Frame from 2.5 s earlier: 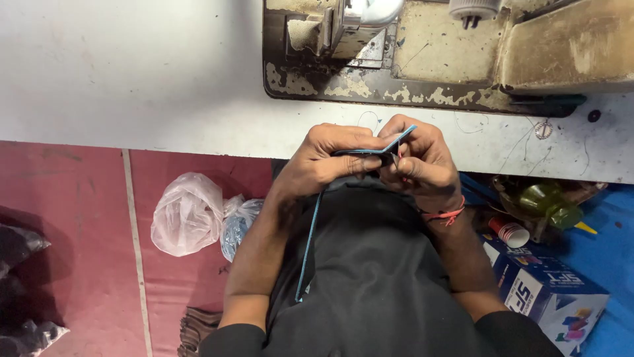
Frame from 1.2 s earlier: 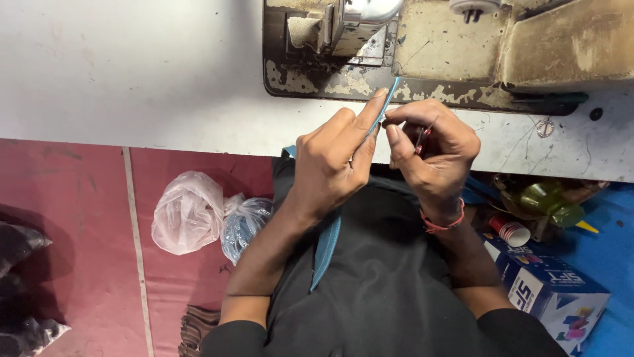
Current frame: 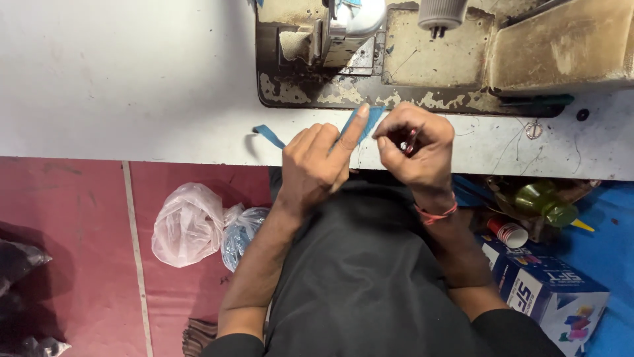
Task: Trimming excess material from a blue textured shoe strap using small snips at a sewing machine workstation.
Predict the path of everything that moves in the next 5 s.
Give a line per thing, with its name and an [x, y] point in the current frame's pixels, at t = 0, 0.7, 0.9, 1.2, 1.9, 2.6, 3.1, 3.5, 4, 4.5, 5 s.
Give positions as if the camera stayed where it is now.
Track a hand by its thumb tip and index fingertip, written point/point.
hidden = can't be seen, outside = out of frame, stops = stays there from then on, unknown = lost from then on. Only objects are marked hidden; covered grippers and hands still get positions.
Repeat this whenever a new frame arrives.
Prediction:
blue textured shoe strap: [351, 129] [370, 122] [355, 135] [324, 111] [327, 130] [324, 140] [324, 140] [324, 140] [324, 139] [327, 139] [337, 144]
red-handled thread snips: [410, 140] [413, 115] [405, 129] [388, 156] [395, 126] [385, 128] [383, 127] [383, 127] [383, 127] [379, 125] [385, 116]
left hand: [343, 146]/[365, 106] [350, 138]/[365, 101] [345, 147]/[372, 110] [307, 121]/[322, 87] [351, 127]/[357, 95] [346, 138]/[356, 103] [348, 138]/[356, 103] [348, 136]/[357, 102] [347, 135]/[356, 102] [349, 134]/[356, 101] [357, 138]/[364, 109]
right hand: [382, 140]/[381, 136] [387, 134]/[383, 131] [393, 154]/[390, 154] [358, 156]/[378, 168] [383, 129]/[389, 98] [375, 136]/[381, 100] [373, 137]/[379, 101] [374, 136]/[379, 100] [374, 135]/[378, 99] [371, 129]/[377, 97] [367, 125]/[378, 88]

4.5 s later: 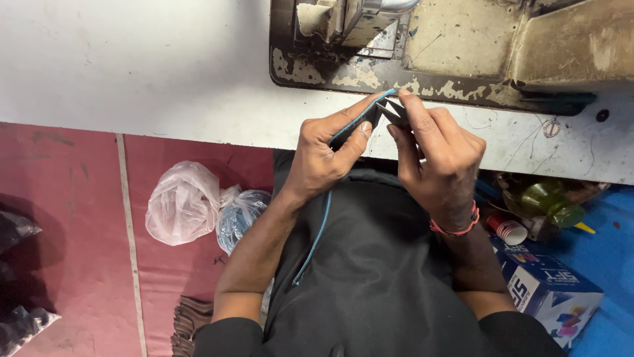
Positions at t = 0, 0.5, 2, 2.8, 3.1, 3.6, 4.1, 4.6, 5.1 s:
blue textured shoe strap: [345, 131] [354, 136] [380, 119] [381, 119] [380, 118] [380, 124] [386, 119] [372, 107] [356, 109]
red-handled thread snips: [402, 119] [409, 110] [418, 135] [432, 129] [407, 144] [406, 151] [411, 147] [392, 176] [461, 108]
left hand: [368, 127]/[379, 93] [376, 132]/[385, 101] [361, 131]/[376, 91] [366, 131]/[377, 93] [364, 129]/[373, 92] [360, 134]/[373, 97] [366, 130]/[380, 88] [356, 113]/[364, 85] [381, 111]/[385, 107]
right hand: [392, 123]/[403, 89] [388, 119]/[405, 80] [382, 132]/[385, 136] [391, 128]/[395, 125] [399, 138]/[387, 124] [399, 146]/[388, 138] [404, 144]/[392, 138] [382, 166]/[383, 166] [422, 93]/[429, 67]

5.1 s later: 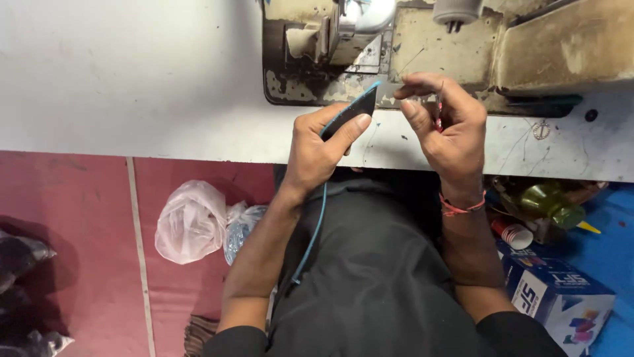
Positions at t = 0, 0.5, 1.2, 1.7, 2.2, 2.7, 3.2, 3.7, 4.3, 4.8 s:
blue textured shoe strap: [342, 119] [361, 125] [301, 119] [364, 126] [365, 127] [366, 128] [368, 133] [335, 119] [351, 124] [359, 141]
red-handled thread snips: [439, 114] [432, 119] [438, 119] [400, 132] [395, 131] [399, 126] [447, 142] [451, 93] [426, 128] [419, 136]
left hand: [365, 120]/[369, 116] [367, 133]/[383, 121] [267, 95]/[286, 95] [351, 123]/[372, 94] [350, 126]/[375, 90] [354, 128]/[376, 90] [351, 116]/[366, 95] [340, 116]/[339, 96] [361, 127]/[363, 102] [359, 144]/[377, 129]
right hand: [402, 102]/[407, 78] [391, 110]/[397, 92] [407, 120]/[432, 86] [394, 143]/[407, 107] [389, 141]/[401, 109] [391, 133]/[406, 105] [434, 150]/[440, 111] [428, 96]/[439, 75] [382, 124]/[383, 126] [396, 142]/[390, 144]

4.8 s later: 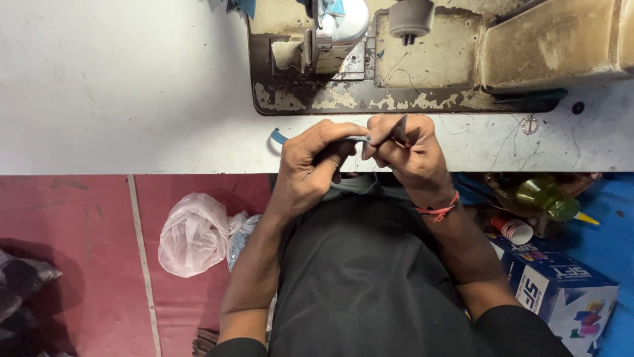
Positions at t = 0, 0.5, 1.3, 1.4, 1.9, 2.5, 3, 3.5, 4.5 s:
blue textured shoe strap: [342, 144] [329, 145] [329, 123] [325, 132] [329, 132] [324, 127] [332, 123] [316, 125] [304, 99]
red-handled thread snips: [399, 135] [391, 131] [366, 164] [387, 132] [367, 119] [398, 99] [394, 96] stops
left hand: [342, 147]/[357, 131] [347, 133]/[346, 120] [333, 130]/[334, 120] [330, 124]/[324, 118] [328, 119]/[322, 115] [321, 121]/[317, 117] [332, 113]/[326, 101] [324, 120]/[315, 104] [315, 75]/[297, 44]
right hand: [378, 142]/[373, 145] [370, 137]/[361, 146] [357, 165]/[348, 133] [363, 134]/[375, 108] [351, 127]/[366, 109] [378, 100]/[390, 76] [335, 149]/[334, 112] [345, 136]/[344, 140] [399, 134]/[391, 140]

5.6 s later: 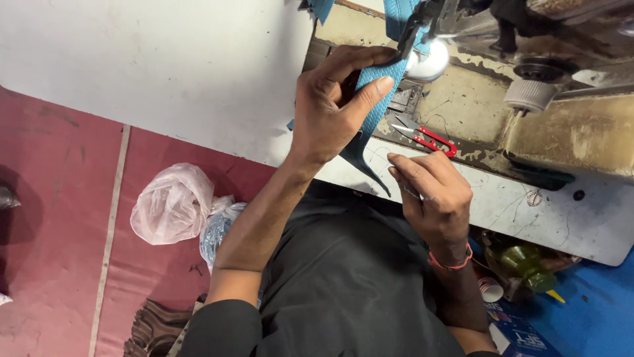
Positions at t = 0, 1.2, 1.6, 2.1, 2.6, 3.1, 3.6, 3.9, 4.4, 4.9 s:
blue textured shoe strap: [369, 114] [374, 110] [367, 124] [382, 101] [377, 95] stops
left hand: [387, 83]/[388, 56] [390, 60]/[391, 36] [385, 60]/[387, 29] [389, 50]/[399, 25] [404, 23]/[395, 41] [402, 32]/[416, 4] [415, 17]/outside [410, 12]/outside [429, 10]/[424, 23] [428, 5]/[388, 41]
right hand: [392, 169]/[394, 155] [393, 167]/[390, 152] [401, 166]/[402, 161] [400, 171]/[394, 155] [385, 172]/[383, 158] [432, 135]/[441, 122] [510, 128]/[505, 109] [523, 86]/[538, 76] [474, 101]/[467, 62] [466, 87]/[443, 52]

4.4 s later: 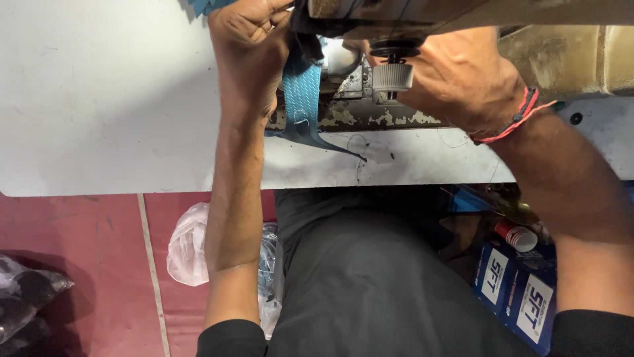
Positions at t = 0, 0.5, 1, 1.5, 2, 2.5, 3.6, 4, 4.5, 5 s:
blue textured shoe strap: [302, 102] [298, 101] [302, 99] [298, 88] [298, 88] [294, 104] [290, 107] [292, 105] [293, 100] [296, 90]
red-handled thread snips: hidden hidden hidden [398, 110] [421, 90] stops
left hand: [305, 7]/[306, 20] [302, 3]/[280, 49] outside/[246, 33] outside [317, 132]/[267, 67] [306, 126]/[272, 79] [292, 125]/[284, 93] [295, 122]/[284, 85] [295, 115]/[285, 76] [298, 106]/[287, 66]
right hand: [387, 75]/[361, 42] [381, 62]/[346, 35] [402, 52]/[367, 27] [387, 121]/[400, 91] [349, 122]/[348, 94] [317, 144]/[318, 141] [339, 153]/[340, 160] [347, 153]/[344, 161] [355, 147]/[351, 159] [360, 142]/[356, 154]

